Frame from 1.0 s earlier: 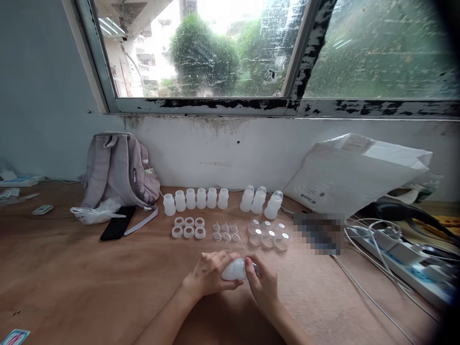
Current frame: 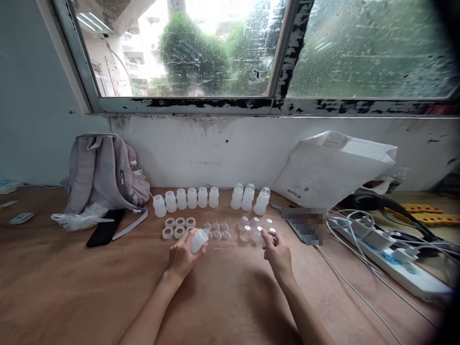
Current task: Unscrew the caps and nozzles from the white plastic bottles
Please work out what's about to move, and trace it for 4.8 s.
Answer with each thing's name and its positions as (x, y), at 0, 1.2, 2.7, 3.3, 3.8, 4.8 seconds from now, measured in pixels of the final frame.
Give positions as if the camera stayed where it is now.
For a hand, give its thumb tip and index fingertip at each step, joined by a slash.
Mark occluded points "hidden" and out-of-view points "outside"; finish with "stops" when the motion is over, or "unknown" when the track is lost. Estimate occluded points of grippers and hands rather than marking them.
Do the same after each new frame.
white plastic baby bottle: (195, 242) (210, 254) (228, 279) (211, 283) (217, 288) (216, 258)
white screw collar ring: (203, 236) (219, 248) (236, 270) (221, 256) (232, 261) (232, 259)
clear silicone nipple: (207, 232) (223, 246) (240, 268) (226, 246) (235, 255) (235, 254)
left hand: (204, 244)/(200, 231) (215, 259)/(211, 246) (237, 298)/(236, 278) (221, 290)/(230, 276) (232, 292)/(235, 283) (213, 251)/(222, 253)

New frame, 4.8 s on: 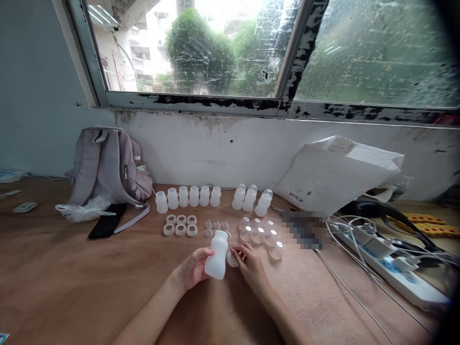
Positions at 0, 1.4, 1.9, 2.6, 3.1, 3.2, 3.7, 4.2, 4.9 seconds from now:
white plastic baby bottle: (217, 256) (225, 198) stops
white screw collar ring: (233, 258) (229, 262) (229, 262) (229, 262) (229, 262) (229, 262) (229, 262) (232, 265) (219, 271)
left hand: (215, 249)/(223, 251) (196, 231)/(196, 229) (196, 231)/(197, 229) (196, 232)/(197, 230) (196, 234)/(197, 231) (196, 234)/(197, 231) (196, 234)/(198, 232) (211, 251)/(214, 243) (224, 277)/(223, 264)
right hand: (233, 250)/(231, 253) (228, 192)/(227, 192) (227, 192)/(226, 190) (221, 233)/(219, 235) (223, 229)/(221, 229) (222, 229)/(221, 230) (221, 228)/(220, 231) (232, 247)/(235, 255) (219, 265)/(223, 267)

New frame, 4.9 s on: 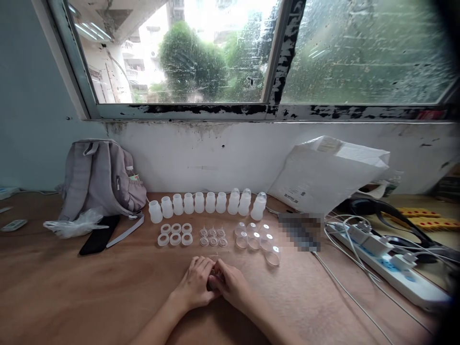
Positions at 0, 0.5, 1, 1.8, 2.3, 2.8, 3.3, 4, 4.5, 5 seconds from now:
white screw collar ring: (213, 282) (213, 280) (213, 273) (159, 256) (158, 253) (158, 252) (159, 253) (160, 254) (160, 252) (160, 250)
clear silicone nipple: hidden hidden (217, 269) (206, 250) stops
left hand: (219, 288)/(218, 274) (218, 287)/(219, 275) (221, 283)/(218, 268) (162, 259)/(160, 249) (159, 256)/(158, 244) (157, 256)/(158, 245) (157, 260)/(160, 256) (157, 256)/(156, 250) (162, 259)/(165, 251) (164, 256)/(168, 249)
right hand: (214, 276)/(217, 277) (213, 274)/(219, 278) (217, 262)/(223, 266) (206, 254)/(205, 248) (208, 254)/(205, 247) (208, 252)/(206, 246) (210, 248)/(208, 246) (212, 247)/(209, 246) (237, 197)/(236, 187) (234, 193)/(234, 188)

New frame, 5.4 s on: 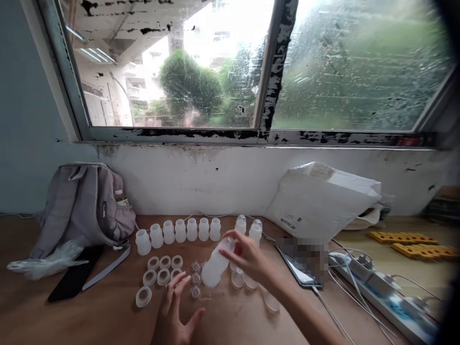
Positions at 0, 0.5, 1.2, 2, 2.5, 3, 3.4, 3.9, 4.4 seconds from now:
white plastic baby bottle: (216, 265) outside outside outside outside outside (190, 320) (185, 295) (205, 271)
clear dome bottle cap: (229, 245) outside (269, 315) (255, 295) stops
white screw collar ring: (225, 251) outside outside (204, 344) outside (206, 315) (218, 289) (208, 326) (207, 327)
clear silicone nipple: hidden hidden outside outside outside (212, 309) (223, 285) (209, 320) (207, 322)
left hand: (193, 305)/(187, 277) outside outside outside/(192, 341) outside outside/(199, 344) (189, 302)/(205, 314) (187, 299)/(191, 287) (194, 309)/(185, 276)
right hand: (221, 249)/(222, 240) outside (268, 320)/(272, 316) outside/(208, 336) outside (217, 304)/(218, 310) (226, 283)/(224, 285) (209, 307)/(208, 302) (215, 262)/(215, 261)

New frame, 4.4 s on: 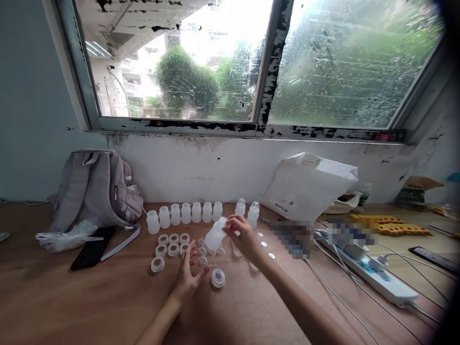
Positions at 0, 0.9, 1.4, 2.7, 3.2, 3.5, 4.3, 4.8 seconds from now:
white plastic baby bottle: (216, 236) (227, 214) stops
white screw collar ring: (218, 279) (217, 278) (219, 274) (214, 284) (208, 275) (179, 261) (174, 262) (173, 261)
clear silicone nipple: (218, 275) (218, 274) (219, 271) (216, 280) (220, 262) (217, 260) stops
left hand: (207, 266)/(196, 244) (219, 286)/(216, 272) (215, 284)/(215, 272) (217, 291)/(219, 276) (209, 283)/(210, 268) (182, 266)/(180, 256) (177, 263)/(171, 242) (176, 260)/(173, 241)
right hand: (224, 228)/(223, 228) (231, 209)/(227, 207) (217, 272)/(216, 269) (213, 281)/(220, 282) (221, 264)/(223, 264) (220, 264)/(218, 262) stops

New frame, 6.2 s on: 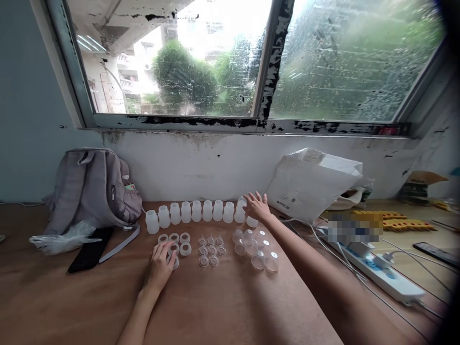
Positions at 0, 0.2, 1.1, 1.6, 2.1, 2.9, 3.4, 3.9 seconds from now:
white plastic baby bottle: (240, 212) (240, 212) (215, 279) (218, 290) (204, 290) (202, 279) (206, 277) (221, 289)
clear dome bottle cap: (242, 200) (242, 201) (232, 265) (236, 279) (267, 251) (245, 257) stops
left hand: (174, 251)/(175, 243) (175, 251)/(176, 243) (216, 292)/(219, 265) (217, 303)/(224, 274) (213, 295)/(215, 273) (210, 280)/(208, 261) (214, 282)/(211, 260) (224, 300)/(223, 270)
right hand: (245, 206)/(245, 196) (241, 206)/(243, 200) (227, 265)/(228, 266) (228, 271)/(233, 282) (259, 248)/(259, 255) (246, 258)/(242, 248) (236, 261)/(233, 254) (224, 269)/(233, 279)

